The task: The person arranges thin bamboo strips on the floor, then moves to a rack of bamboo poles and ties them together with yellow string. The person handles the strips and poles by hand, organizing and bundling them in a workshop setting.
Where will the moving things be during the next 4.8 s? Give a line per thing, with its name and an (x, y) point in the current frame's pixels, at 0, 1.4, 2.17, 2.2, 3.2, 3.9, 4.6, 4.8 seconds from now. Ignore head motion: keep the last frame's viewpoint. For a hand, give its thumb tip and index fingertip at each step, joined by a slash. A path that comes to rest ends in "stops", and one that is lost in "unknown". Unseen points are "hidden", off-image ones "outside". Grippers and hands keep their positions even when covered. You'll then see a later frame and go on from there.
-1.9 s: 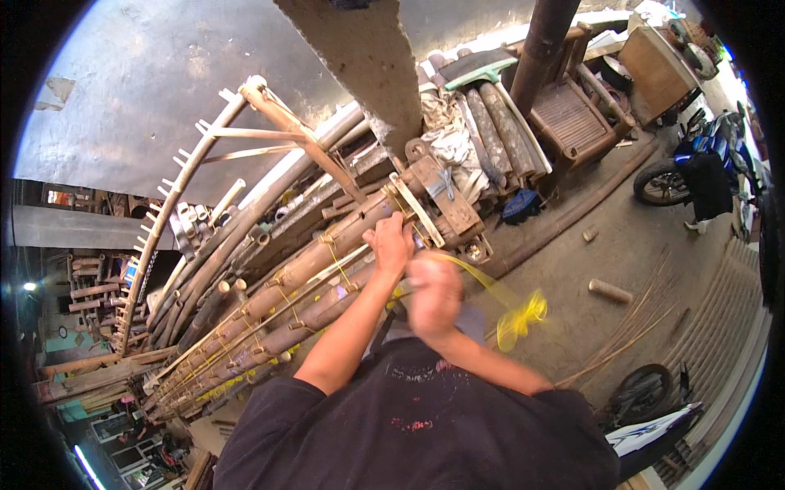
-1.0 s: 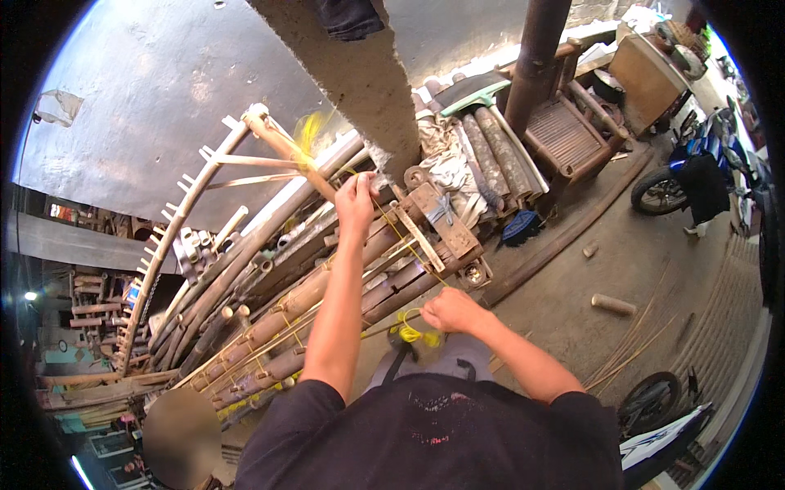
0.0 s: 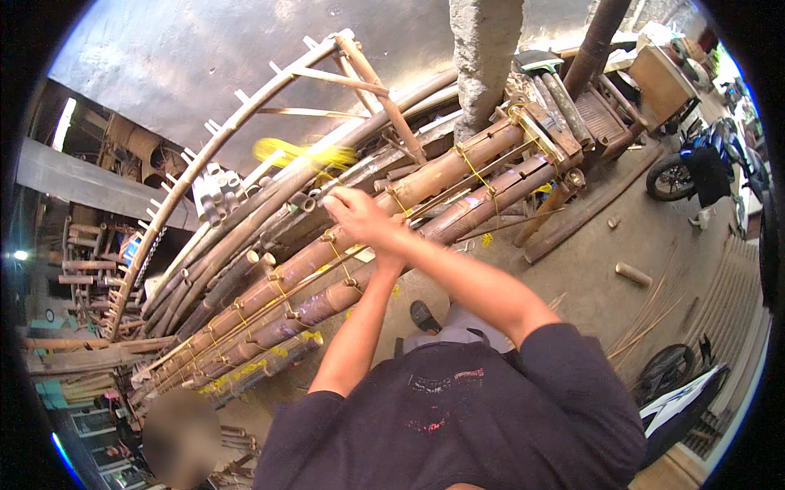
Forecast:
yellow string: (285, 298) (285, 298) (285, 298) (285, 298) (297, 308) (280, 296) stops
yellow string: (243, 328) (243, 328) (243, 328) (243, 328) (243, 328) (240, 327) (236, 342) (219, 351)
left hand: (404, 224)/(399, 219) (348, 262)/(340, 250) (321, 202)/(326, 205) (322, 204)/(325, 207) (292, 284)/(297, 283) (256, 295)/(256, 290) (253, 309)/(259, 306) (232, 277)/(242, 272)
right hand: (336, 208)/(339, 208) (295, 260)/(297, 266) (357, 326)/(371, 325) (355, 326)/(368, 323) (289, 333)/(306, 335) (266, 344)/(266, 346) (252, 362)/(269, 364) (255, 365)/(268, 365)

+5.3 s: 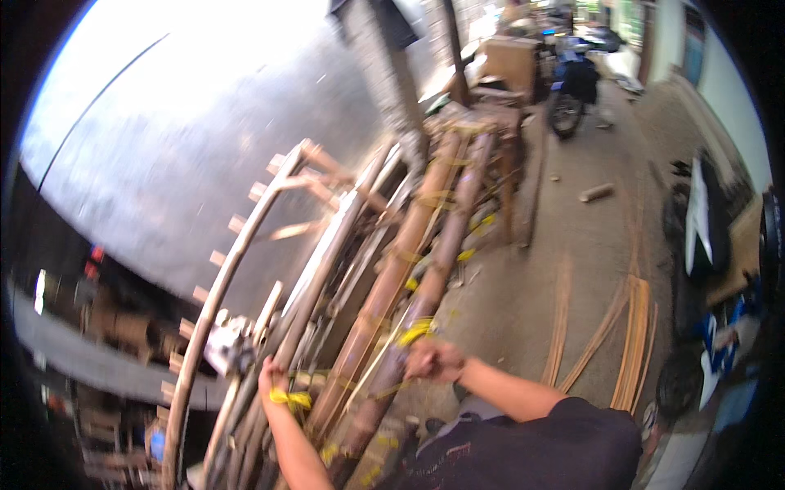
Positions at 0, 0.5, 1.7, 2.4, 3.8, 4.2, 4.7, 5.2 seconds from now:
yellow string: (350, 380) (303, 396) (349, 388) stops
yellow string: (325, 440) (325, 440) (341, 455) (306, 458) stops
yellow string: (303, 480) (303, 480) (303, 480) (302, 486) outside outside outside outside
left hand: (283, 367)/(287, 368) (261, 417)/(272, 421) (314, 415)/(322, 414) (318, 470)/(309, 463) (291, 460)/(300, 459) (266, 444)/(268, 439) outside outside
right hand: (415, 349)/(426, 362) (428, 404)/(409, 420) (370, 479)/(385, 474) (342, 471)/(334, 474) outside outside outside outside

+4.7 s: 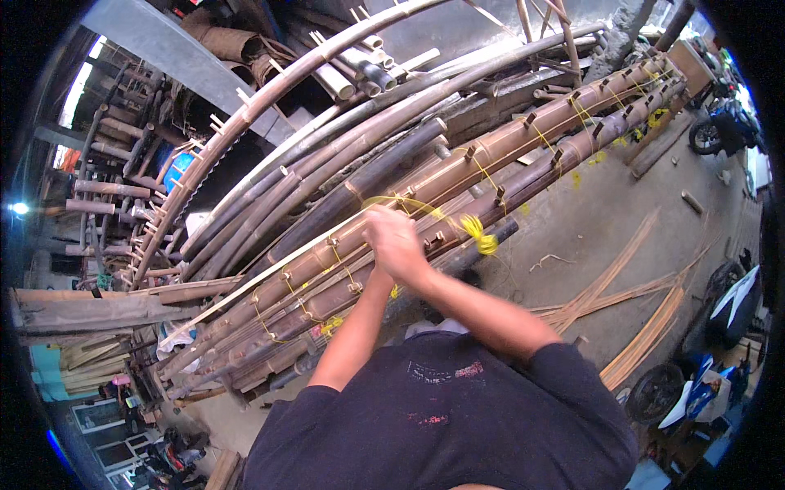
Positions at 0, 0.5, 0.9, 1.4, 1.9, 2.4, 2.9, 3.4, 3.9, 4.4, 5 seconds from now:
yellow string: (429, 211) (368, 207) (412, 230) (387, 231) stops
yellow string: (343, 263) (343, 263) (343, 263) (352, 265) (320, 256) (342, 273) (338, 268) stops
yellow string: (298, 300) (298, 300) (298, 300) (298, 300) (298, 300) (301, 298) (304, 297) (256, 263) (300, 297) stops
yellow string: (261, 318) (261, 318) (261, 318) (261, 318) (261, 318) (261, 318) (261, 318) (261, 318) (261, 318) (263, 326) (218, 311)
left hand: (410, 225)/(400, 216) (398, 221)/(399, 221) (383, 165)/(385, 168) (352, 261)/(346, 253) (350, 254)/(352, 253) (323, 194)/(327, 195) (303, 281)/(303, 276) (312, 284)/(315, 280) (287, 237)/(297, 238) (268, 292)/(267, 292) (281, 305)/(285, 300)
right hand: (373, 215)/(369, 226) (395, 256)/(409, 263) (421, 295)/(435, 292) (392, 279)/(385, 285) (312, 233)/(330, 235) (349, 333)/(369, 333) (335, 322)/(331, 321) (273, 257)/(294, 254) (320, 340)/(336, 342) (300, 353)/(299, 343) (235, 283)/(253, 276)

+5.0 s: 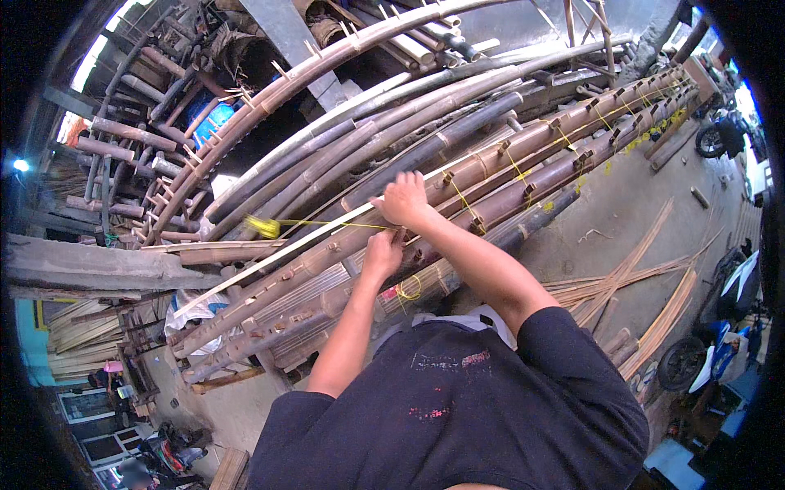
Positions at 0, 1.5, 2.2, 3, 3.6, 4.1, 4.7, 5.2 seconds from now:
yellow string: (464, 200) (464, 200) (464, 200) (464, 200) (464, 200) (464, 200) (464, 200) (448, 205)
yellow string: (337, 224) (405, 238) (413, 253) (412, 256) (420, 263) (409, 251) (391, 235) (391, 235)
left hand: (401, 233)/(401, 230) (402, 241)/(399, 235) (402, 246)/(397, 237) (402, 237)/(398, 237) (400, 243)/(400, 234) (401, 241)/(397, 231) (417, 220)/(416, 210) (443, 214)/(437, 209)
right hand: (358, 195)/(375, 193) (426, 282)/(423, 288) (447, 304)/(445, 305) (441, 308)/(435, 308) (455, 312)/(455, 312) (442, 298)/(442, 297) (482, 248)/(493, 240) (466, 250)/(468, 250)

